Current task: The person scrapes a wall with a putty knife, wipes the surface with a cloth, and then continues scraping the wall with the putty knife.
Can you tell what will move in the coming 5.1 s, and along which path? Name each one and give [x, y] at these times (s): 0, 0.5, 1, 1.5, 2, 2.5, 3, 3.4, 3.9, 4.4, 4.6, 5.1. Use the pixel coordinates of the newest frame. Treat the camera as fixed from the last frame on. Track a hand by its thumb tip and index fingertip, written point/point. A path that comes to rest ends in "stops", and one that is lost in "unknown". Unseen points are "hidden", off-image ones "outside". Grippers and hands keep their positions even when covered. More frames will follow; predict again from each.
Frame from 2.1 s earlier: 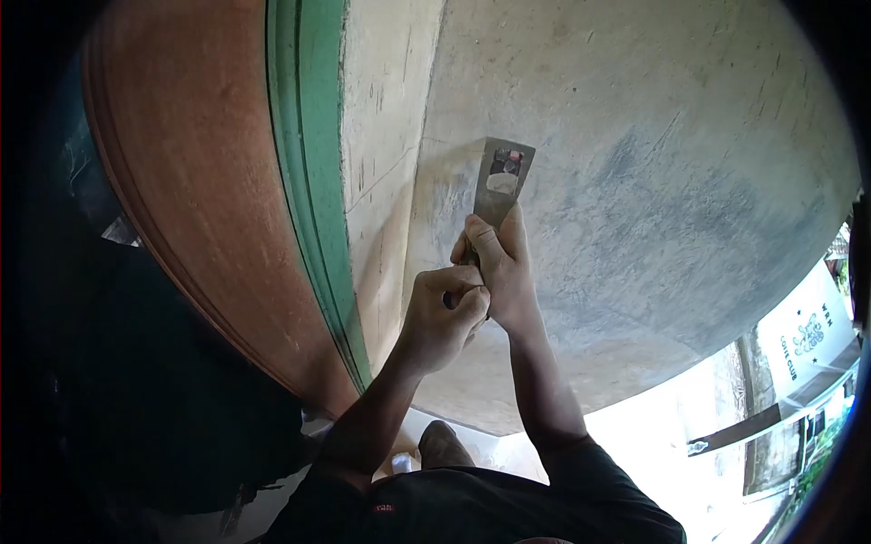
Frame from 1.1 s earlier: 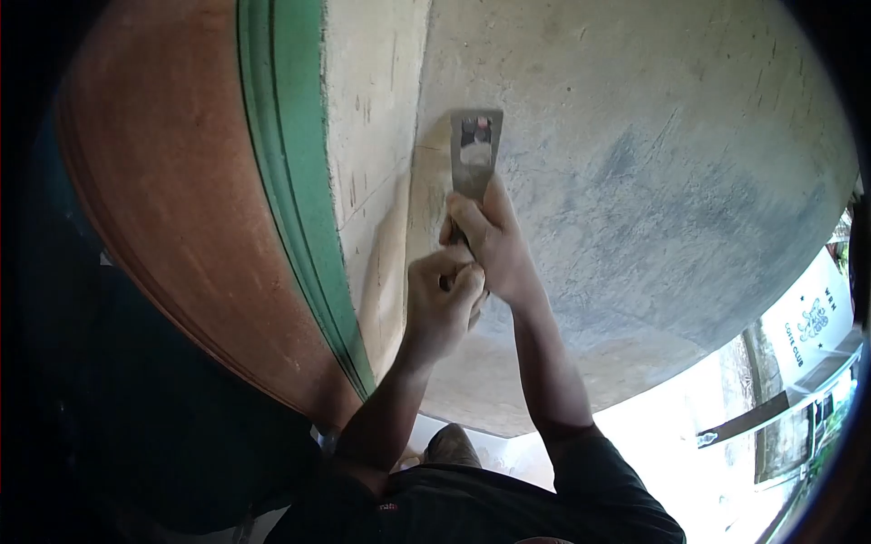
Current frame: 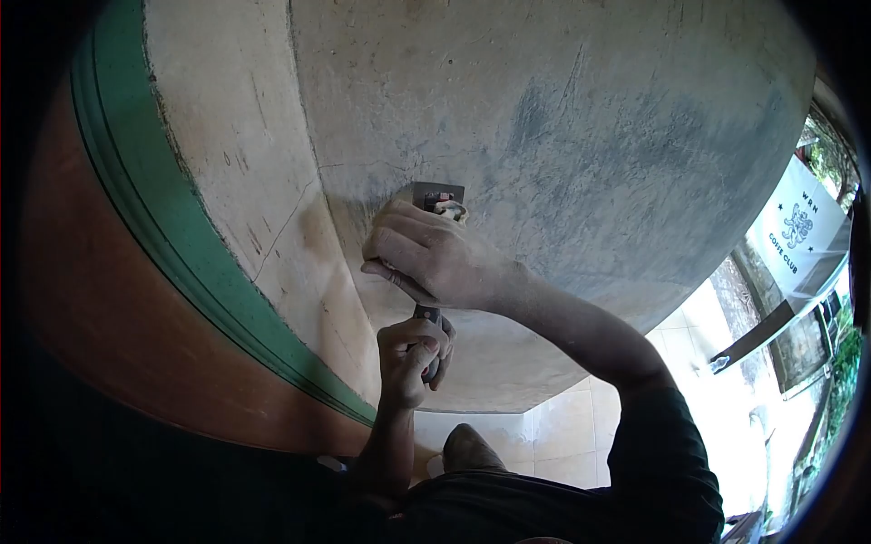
metal putty knife with red and black handle: [430, 279] [435, 224] [437, 236] [436, 239] [430, 280] [504, 392] [522, 395] [573, 407] [491, 443] [439, 450] [434, 469] hidden
small dusty brownish cloth: [446, 212] [451, 137] [452, 144] [453, 150] [428, 215] [530, 364] [548, 394] [579, 430] [747, 212] [521, 219] [520, 122] [406, 109]
left hand: [435, 340]/[440, 356] [405, 278]/[420, 318] [411, 294]/[417, 341] [418, 295]/[420, 334] [428, 344]/[418, 371] [486, 420]/[491, 418] [528, 420]/[521, 425] [558, 425]/[561, 441] [490, 446]/[487, 465] [440, 448]/[437, 461] [441, 462]/[439, 474] [428, 497]/[425, 511]
right hand: [368, 263]/[383, 255] [373, 222]/[424, 223] [379, 229]/[420, 235] [385, 234]/[423, 235] [431, 230]/[443, 253] [529, 373]/[534, 351] [543, 398]/[549, 374] [582, 410]/[567, 418] [773, 211]/[763, 189] [524, 262]/[507, 229] [535, 155]/[506, 112] [438, 143]/[376, 113]

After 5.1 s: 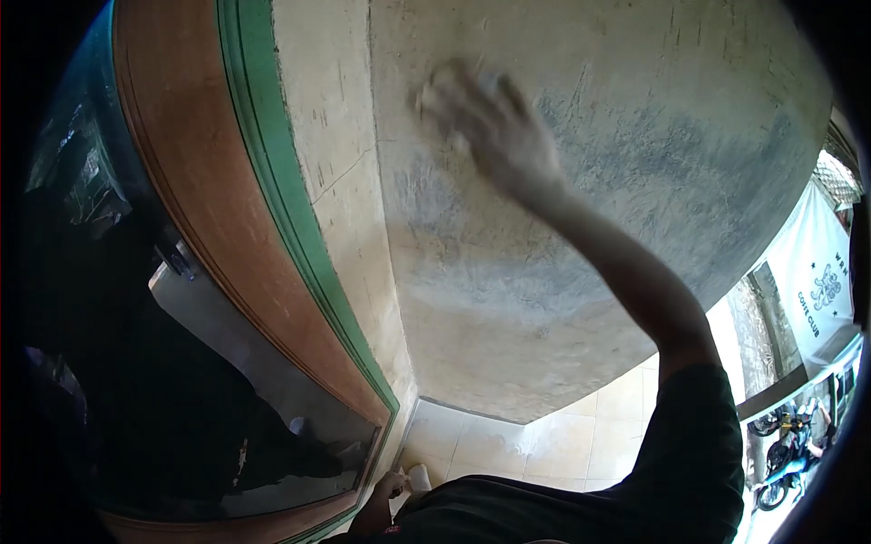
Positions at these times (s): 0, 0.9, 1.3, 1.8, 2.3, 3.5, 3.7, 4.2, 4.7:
metal putty knife with red and black handle: hidden hidden hidden [447, 388] [482, 304] [459, 211] [449, 172] [461, 206] [460, 177]
small dusty brownish cloth: [449, 105] [501, 165] [766, 127] [536, 357] [469, 330] hidden hidden hidden hidden
left hand: [409, 476]/[403, 488] [400, 497]/[396, 508] [407, 481]/[400, 492] [446, 413]/[444, 435] [453, 342]/[466, 385] [413, 231]/[443, 286] [400, 193]/[427, 253] [415, 223]/[441, 280] [406, 196]/[430, 257]
right hand: [471, 134]/[426, 104] [532, 187]/[505, 150] [754, 142]/[762, 112] [534, 358]/[535, 363] [455, 316]/[466, 300] [435, 238]/[449, 232] [424, 198]/[441, 192] [437, 221]/[455, 219] [434, 198]/[448, 195]

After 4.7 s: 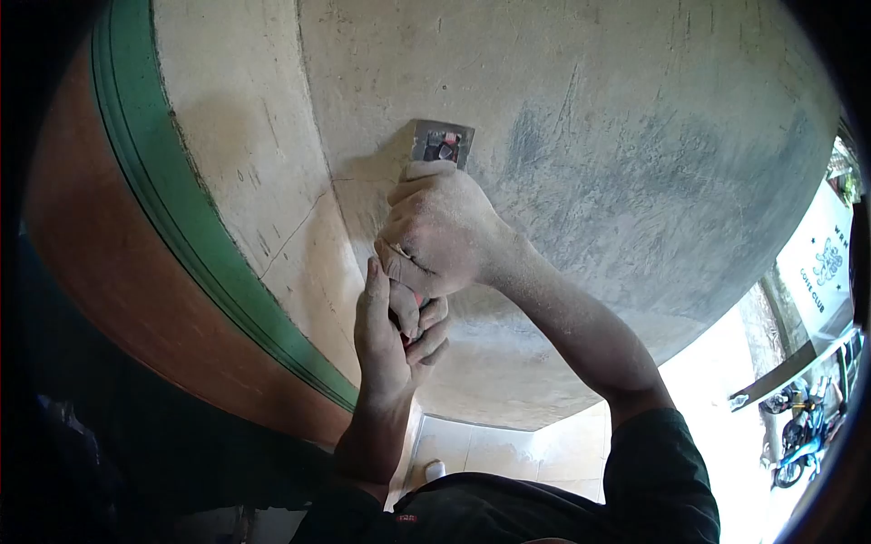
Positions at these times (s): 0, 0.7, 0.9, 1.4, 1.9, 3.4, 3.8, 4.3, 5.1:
metal putty knife with red and black handle: [426, 227] [430, 260] [427, 234] [432, 267] [421, 227] [433, 272] [419, 236] [415, 258] [432, 239]
left hand: [362, 262]/[399, 331] [367, 287]/[403, 357] [363, 275]/[399, 343] [374, 293]/[409, 360] [353, 257]/[393, 330] [379, 298]/[414, 360] [357, 271]/[394, 333] [356, 287]/[394, 345] [362, 269]/[396, 339]
right hand: [398, 254]/[415, 249] [404, 281]/[420, 271] [405, 271]/[420, 263] [404, 281]/[419, 278] [386, 253]/[416, 248] [417, 299]/[434, 294] [399, 269]/[419, 258] [396, 280]/[411, 273] [402, 271]/[423, 265]

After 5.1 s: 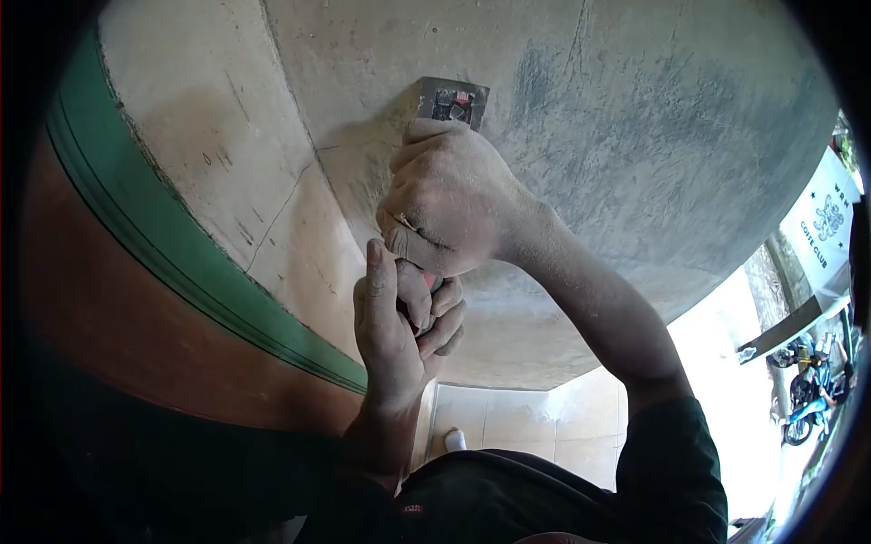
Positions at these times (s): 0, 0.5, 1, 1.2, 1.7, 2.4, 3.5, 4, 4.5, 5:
metal putty knife with red and black handle: [435, 201] [444, 200] [458, 221] [447, 178] [458, 226] [468, 226] [457, 154] [454, 322] [494, 354] [568, 382]
small dusty brownish cloth: hidden hidden hidden hidden hidden hidden hidden [503, 361] [503, 423] [371, 289]
left hand: [358, 245]/[406, 322] [372, 242]/[418, 322] [391, 270]/[441, 340] [380, 229]/[435, 310] [404, 272]/[451, 335] [419, 260]/[462, 329] [375, 195]/[429, 288] [468, 363]/[463, 362] [493, 411]/[491, 424] [346, 310]/[362, 289]
right hand: [404, 242]/[428, 232] [410, 230]/[435, 221] [427, 250]/[438, 236] [419, 219]/[440, 212] [433, 259]/[452, 249] [442, 252]/[458, 243] [414, 189]/[439, 183] [537, 322]/[503, 295] [512, 376]/[483, 381] [565, 379]/[555, 399]

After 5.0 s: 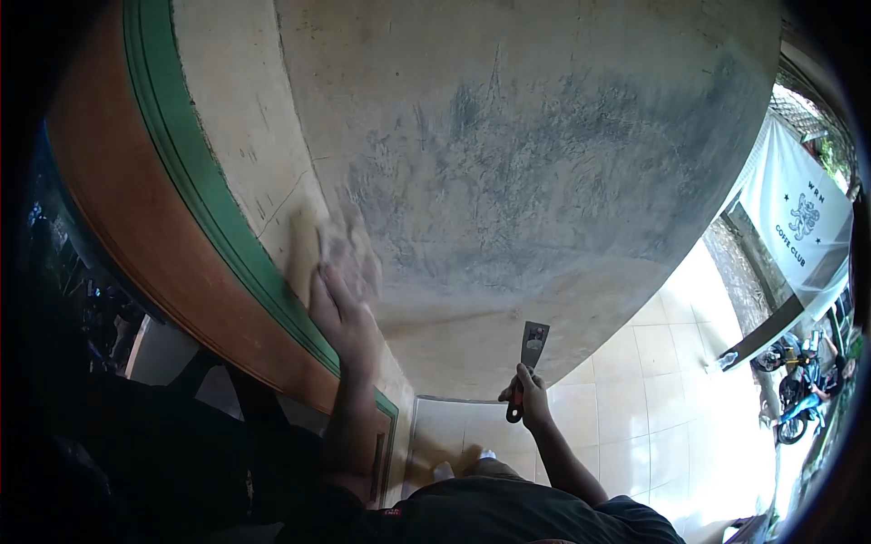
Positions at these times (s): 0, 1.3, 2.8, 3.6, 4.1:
metal putty knife with red and black handle: [527, 367] [612, 411] [610, 411] [616, 401] [609, 408]
small dusty brownish cloth: [348, 256] [392, 112] [396, 272] [716, 98] [524, 226]
left hand: [329, 268]/[342, 257] [417, 118]/[386, 86] [414, 275]/[394, 257] [746, 107]/[763, 86] [551, 233]/[534, 211]
right hand: [523, 364]/[515, 383] [610, 409]/[607, 421] [605, 412]/[605, 423] [612, 403]/[609, 411] [606, 412]/[604, 420]

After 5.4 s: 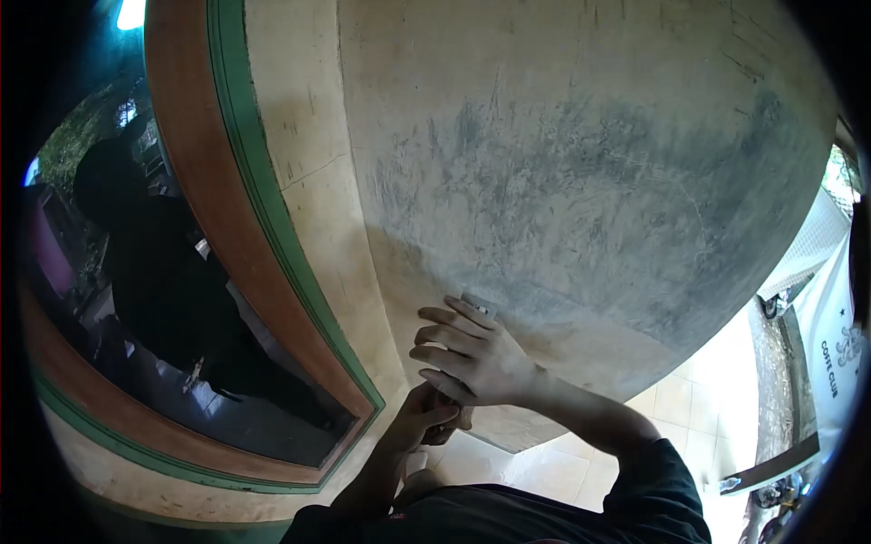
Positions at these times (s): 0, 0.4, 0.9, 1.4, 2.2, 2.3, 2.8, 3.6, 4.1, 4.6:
metal putty knife with red and black handle: [460, 354] [404, 226] [383, 208] [381, 179] [377, 198] [377, 207] [375, 173] [373, 194] [370, 178] [374, 183]
small dusty brownish cloth: [460, 415] [410, 273] [382, 252] [382, 221] [374, 241] [373, 247] [374, 214] [368, 232] [369, 218] [372, 222]
left hand: [453, 400]/[459, 390] [373, 245]/[408, 249] [362, 225]/[383, 234] [362, 195]/[382, 201] [356, 211]/[376, 219] [353, 216]/[375, 225] [354, 187]/[376, 195] [349, 203]/[369, 208] [347, 191]/[367, 197] [352, 196]/[377, 201]
right hand: [432, 369]/[423, 354] [365, 219]/[410, 222] [353, 198]/[377, 204] [354, 168]/[375, 176] [344, 180]/[376, 190] [348, 189]/[380, 197] [342, 156]/[374, 169] [346, 172]/[375, 181] [339, 155]/[369, 168] [348, 164]/[377, 172]

